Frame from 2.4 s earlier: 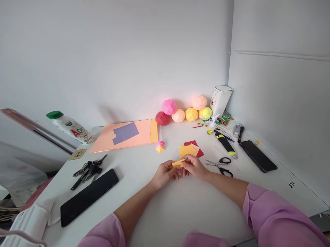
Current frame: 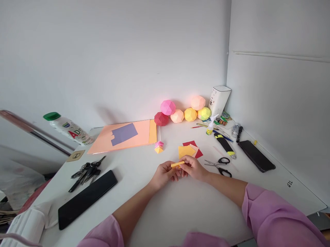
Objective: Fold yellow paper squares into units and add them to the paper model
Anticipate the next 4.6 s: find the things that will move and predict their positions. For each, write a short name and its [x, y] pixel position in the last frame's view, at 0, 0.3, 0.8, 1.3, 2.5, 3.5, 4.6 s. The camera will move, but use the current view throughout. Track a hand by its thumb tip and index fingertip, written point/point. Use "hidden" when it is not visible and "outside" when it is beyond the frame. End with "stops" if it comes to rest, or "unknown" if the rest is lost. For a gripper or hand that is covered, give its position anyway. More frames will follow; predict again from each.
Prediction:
left hand: [179, 167]/[179, 169] [179, 167]/[179, 169] [179, 166]/[179, 169] [179, 165]/[178, 169] [178, 166]/[176, 170] [177, 165]/[175, 176] [175, 164]/[172, 167]
right hand: [180, 165]/[180, 164] [180, 165]/[180, 164] [180, 165]/[179, 164] [179, 164]/[181, 167] [179, 167]/[181, 169] [184, 165]/[187, 165] [181, 163]/[184, 167]

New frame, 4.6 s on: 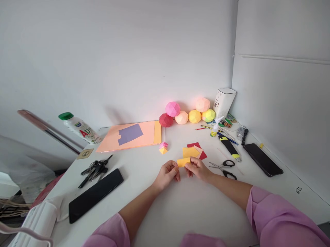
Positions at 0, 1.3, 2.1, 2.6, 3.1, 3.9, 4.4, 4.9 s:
yellow folded paper square: [184, 162] [183, 161] [183, 162] [183, 172] stops
left hand: [179, 166]/[177, 169] [180, 167]/[181, 161] [181, 167]/[180, 168] [182, 170]/[180, 167] [182, 173]/[185, 165] [182, 169]/[186, 169] stops

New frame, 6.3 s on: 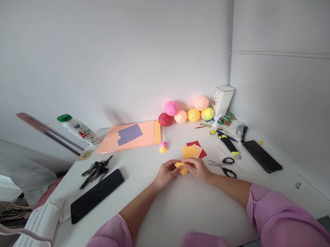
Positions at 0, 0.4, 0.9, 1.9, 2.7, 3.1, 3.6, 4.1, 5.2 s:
left hand: [182, 167]/[182, 164] [181, 167]/[181, 164] [181, 164]/[180, 166] [177, 160]/[175, 167] [180, 164]/[177, 168] stops
right hand: [184, 164]/[181, 164] [184, 165]/[181, 166] [184, 165]/[183, 169] [184, 165]/[184, 170] [184, 165]/[180, 165] [184, 166]/[180, 167] [184, 166]/[181, 168] stops

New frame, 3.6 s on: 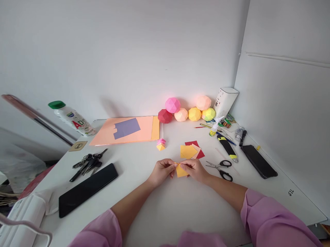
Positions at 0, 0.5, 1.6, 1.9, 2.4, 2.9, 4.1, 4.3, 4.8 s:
right hand: [181, 166]/[178, 168] [181, 166]/[178, 168] [181, 166]/[178, 169] [181, 166]/[179, 169] [181, 167]/[180, 171] [181, 168]/[184, 174] [181, 166]/[181, 169] stops

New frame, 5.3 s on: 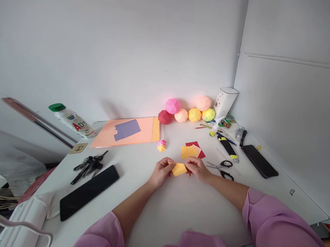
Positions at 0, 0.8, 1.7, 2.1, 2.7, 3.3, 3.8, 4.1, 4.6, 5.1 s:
left hand: [176, 163]/[173, 166] [172, 157]/[172, 161] [177, 162]/[173, 159] [176, 162]/[172, 160] [179, 167]/[179, 161] [180, 167]/[183, 166] [180, 167]/[181, 172] [180, 167]/[180, 173] [180, 167]/[183, 165] [180, 168]/[185, 165]
right hand: [186, 164]/[188, 168] [185, 163]/[187, 165] [182, 166]/[183, 166] [183, 166]/[181, 159] [182, 169]/[185, 173] [183, 166]/[187, 170] [184, 165]/[183, 165] stops

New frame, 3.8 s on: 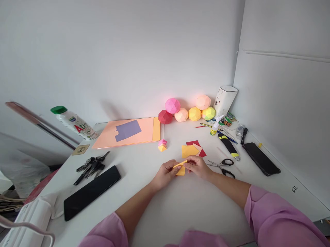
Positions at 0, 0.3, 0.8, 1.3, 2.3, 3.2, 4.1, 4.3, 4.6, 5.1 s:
left hand: [180, 166]/[182, 171] [180, 166]/[181, 172] [180, 166]/[184, 164] [181, 167]/[186, 164] [180, 167]/[185, 167] [181, 167]/[183, 168] [180, 166]/[182, 167] [179, 165]/[181, 169] [179, 165]/[181, 170] [179, 167]/[177, 170]
right hand: [184, 164]/[184, 164] [184, 164]/[184, 164] [184, 165]/[182, 165] [184, 165]/[183, 163] [184, 165]/[185, 166] [184, 164]/[184, 166] [184, 166]/[182, 167] [184, 165]/[182, 166] [183, 166]/[182, 167] [182, 168]/[182, 170]

